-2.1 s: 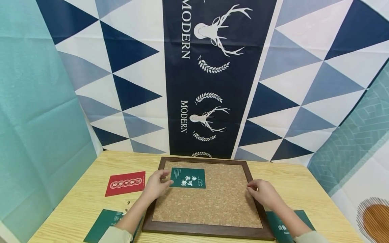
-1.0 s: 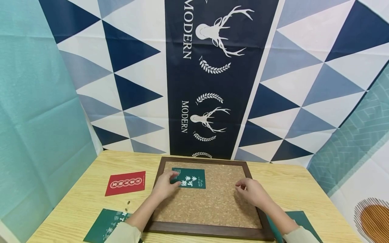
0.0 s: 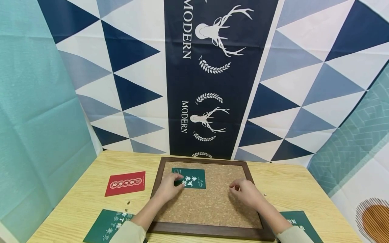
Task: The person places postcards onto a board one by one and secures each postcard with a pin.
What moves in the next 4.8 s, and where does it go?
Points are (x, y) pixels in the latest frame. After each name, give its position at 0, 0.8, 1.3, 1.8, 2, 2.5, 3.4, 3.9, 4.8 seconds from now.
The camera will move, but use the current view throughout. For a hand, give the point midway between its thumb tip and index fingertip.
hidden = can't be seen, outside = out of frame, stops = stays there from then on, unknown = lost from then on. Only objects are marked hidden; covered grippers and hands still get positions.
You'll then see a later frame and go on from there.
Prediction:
small silver pushpin: hidden (223, 188) (217, 188) (214, 187) (212, 187) (209, 187) (206, 186) stops
right hand: (236, 189) (230, 189) (224, 190) (220, 190) (219, 190) (217, 189) (213, 189) stops

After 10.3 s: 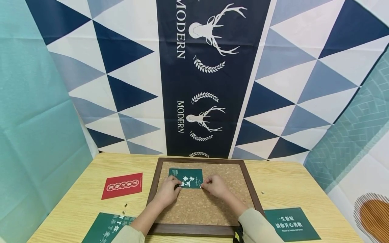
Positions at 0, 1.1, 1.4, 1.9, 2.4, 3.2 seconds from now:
right hand: (209, 187) (228, 179) (234, 179) (245, 180) (254, 181) (273, 185)

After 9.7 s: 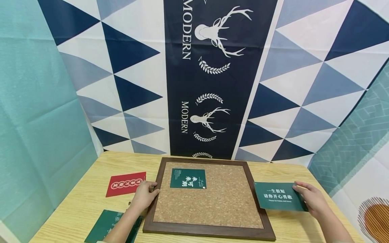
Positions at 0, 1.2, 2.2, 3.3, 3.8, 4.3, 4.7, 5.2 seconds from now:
green postcard with two horizontal lines of white text: (280, 196) (267, 189) (257, 186) (245, 183) (241, 183) (237, 181) (235, 181) (233, 181)
right hand: (298, 184) (286, 179) (278, 176) (267, 173) (262, 173) (259, 171) (257, 171) (254, 171)

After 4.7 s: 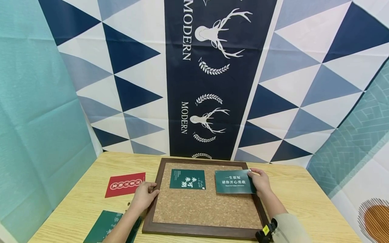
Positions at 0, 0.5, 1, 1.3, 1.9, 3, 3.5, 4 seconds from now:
green postcard with two horizontal lines of white text: (235, 182) (233, 182) (231, 182) (230, 182) (229, 182) stops
right hand: (256, 172) (254, 172) (253, 172) (251, 172) (249, 172) (249, 174) stops

